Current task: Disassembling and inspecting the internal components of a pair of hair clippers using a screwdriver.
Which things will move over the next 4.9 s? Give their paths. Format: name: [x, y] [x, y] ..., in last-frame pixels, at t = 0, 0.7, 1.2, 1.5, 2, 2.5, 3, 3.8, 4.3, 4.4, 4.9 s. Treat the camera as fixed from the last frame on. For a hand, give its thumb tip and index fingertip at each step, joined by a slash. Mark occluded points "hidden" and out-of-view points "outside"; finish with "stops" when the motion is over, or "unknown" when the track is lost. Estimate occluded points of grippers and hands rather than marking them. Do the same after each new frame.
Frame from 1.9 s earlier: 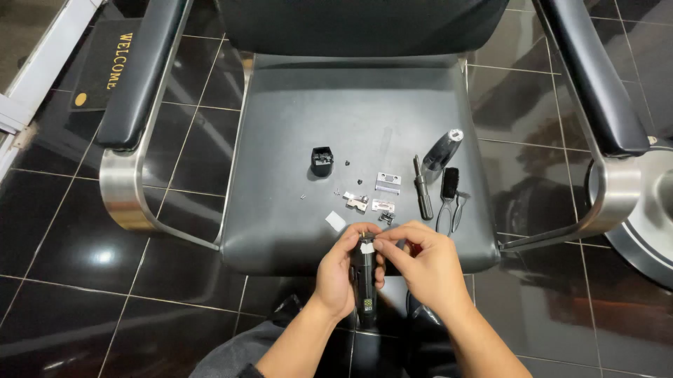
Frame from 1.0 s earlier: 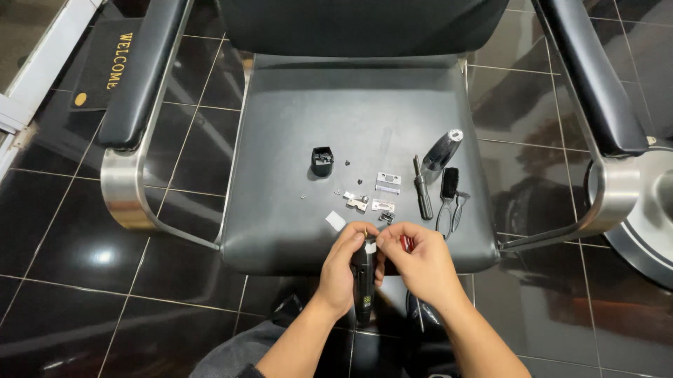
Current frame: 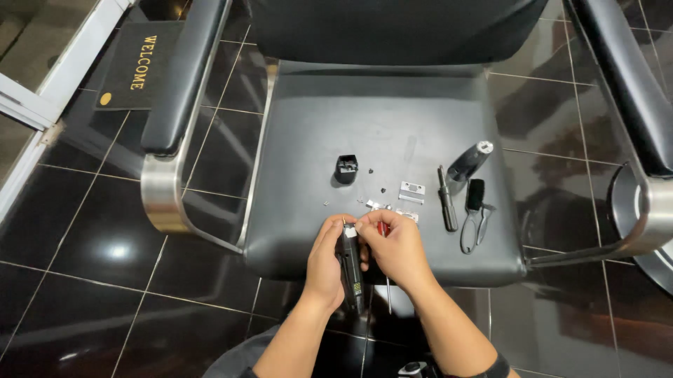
black hair clipper body: [351, 267] [340, 257] [336, 263] [335, 265] [336, 263] [335, 263] [372, 284] [381, 280] [359, 261] stops
red-handled screwdriver: [383, 231] [370, 282] [371, 291] [369, 291] [364, 292] [418, 200] [483, 257] [446, 273] [424, 260] stops
left hand: [337, 222]/[356, 223] [323, 213]/[342, 209] [323, 216]/[342, 212] [323, 217]/[342, 213] [323, 216]/[341, 213] [317, 218]/[335, 216] [359, 237]/[388, 235] [372, 244]/[397, 236] [351, 242]/[370, 225] stops
right hand: [358, 222]/[357, 230] [345, 211]/[349, 217] [345, 212]/[350, 211] [344, 211]/[348, 208] [358, 206]/[356, 200] [419, 196]/[417, 171] [525, 251]/[512, 241] [461, 283]/[467, 266] [443, 257]/[436, 257] [438, 256]/[430, 254] [432, 253]/[434, 263]

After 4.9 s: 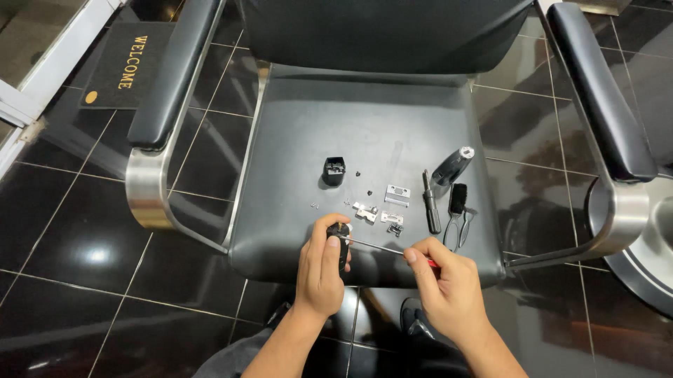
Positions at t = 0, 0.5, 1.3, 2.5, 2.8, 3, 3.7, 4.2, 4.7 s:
black hair clipper body: [342, 257] [345, 259] [341, 276] stops
left hand: [331, 236]/[348, 220] [335, 236]/[352, 223] [344, 231]/[360, 226] [338, 225]/[365, 223] stops
right hand: [410, 251]/[412, 261] [412, 253]/[414, 258] [407, 256]/[416, 248] [414, 247]/[420, 248] [427, 237]/[423, 249] [420, 241]/[423, 256] [416, 246]/[421, 250] [413, 250]/[416, 245] [414, 254]/[414, 242]

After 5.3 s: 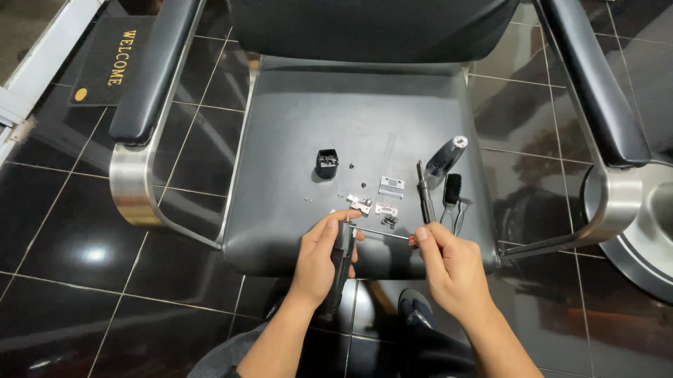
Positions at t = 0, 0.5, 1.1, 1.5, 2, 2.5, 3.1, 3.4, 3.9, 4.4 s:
right hand: [421, 230]/[417, 243] [416, 235]/[414, 242] [412, 239]/[412, 233] [410, 243]/[411, 234] [409, 244]/[414, 239] [416, 245]/[420, 238] [415, 234]/[423, 225] [413, 237]/[425, 226] [409, 241]/[425, 225] [408, 248]/[421, 242]

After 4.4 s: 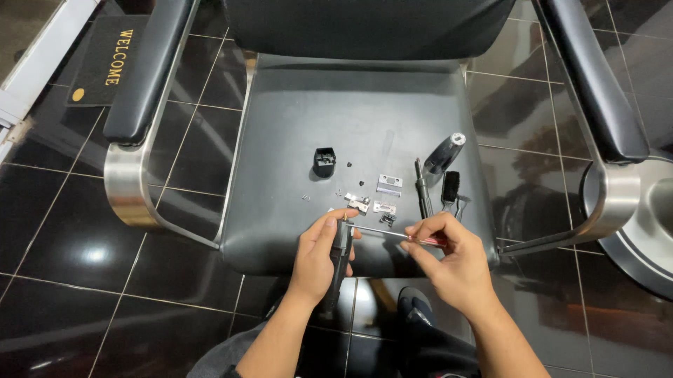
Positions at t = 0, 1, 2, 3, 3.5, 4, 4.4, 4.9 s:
right hand: [407, 246]/[420, 240] [409, 240]/[422, 223] [407, 243]/[418, 227] [411, 241]/[422, 219] [410, 242]/[422, 223] [414, 243]/[420, 232] [403, 246]/[416, 245] [413, 236]/[412, 234]

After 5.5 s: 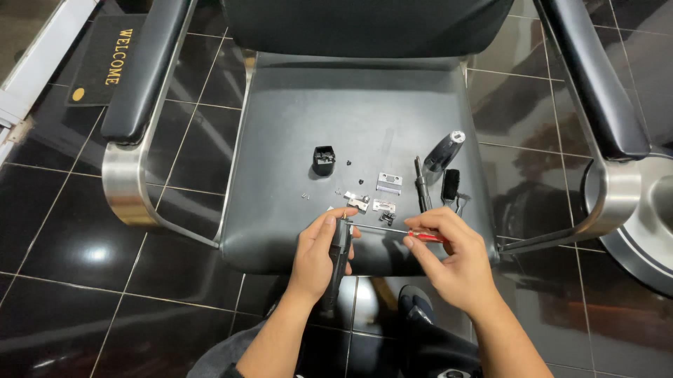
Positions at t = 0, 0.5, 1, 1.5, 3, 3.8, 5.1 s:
left hand: [331, 216]/[357, 212] [334, 218]/[359, 213] [336, 218]/[360, 213] [335, 217]/[359, 213] [338, 219]/[356, 215] [346, 222]/[353, 217] [334, 219]/[349, 214]

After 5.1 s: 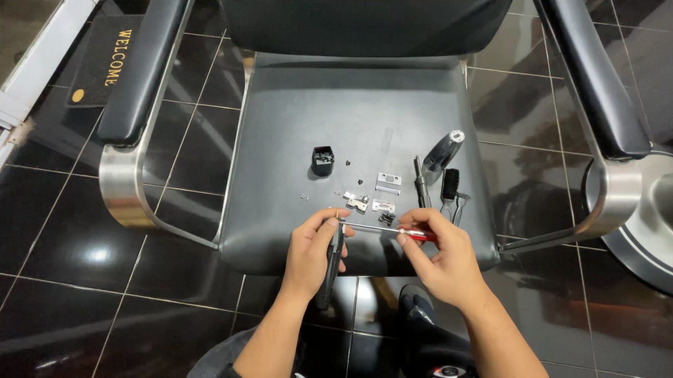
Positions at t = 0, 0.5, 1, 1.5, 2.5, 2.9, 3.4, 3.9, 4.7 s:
black hair clipper body: [331, 265] [331, 265] [318, 262] [312, 257] [330, 263] [349, 266] [360, 264] stops
red-handled screwdriver: [395, 231] [394, 230] [377, 229] [369, 227] [382, 227] [381, 230] [388, 228] stops
left hand: [334, 219]/[349, 214] [339, 222]/[348, 218] [325, 218]/[333, 216] [318, 210]/[324, 210] [322, 219]/[349, 216] [345, 228]/[363, 219] [359, 232]/[367, 216] [362, 233]/[367, 217] [365, 232]/[368, 215]
right hand: [402, 238]/[406, 222] [401, 240]/[402, 227] [382, 237]/[384, 222] [373, 235]/[375, 220] [383, 233]/[383, 222] [365, 234]/[366, 234] [371, 230]/[369, 232] [373, 231]/[374, 233] [375, 227]/[376, 226]

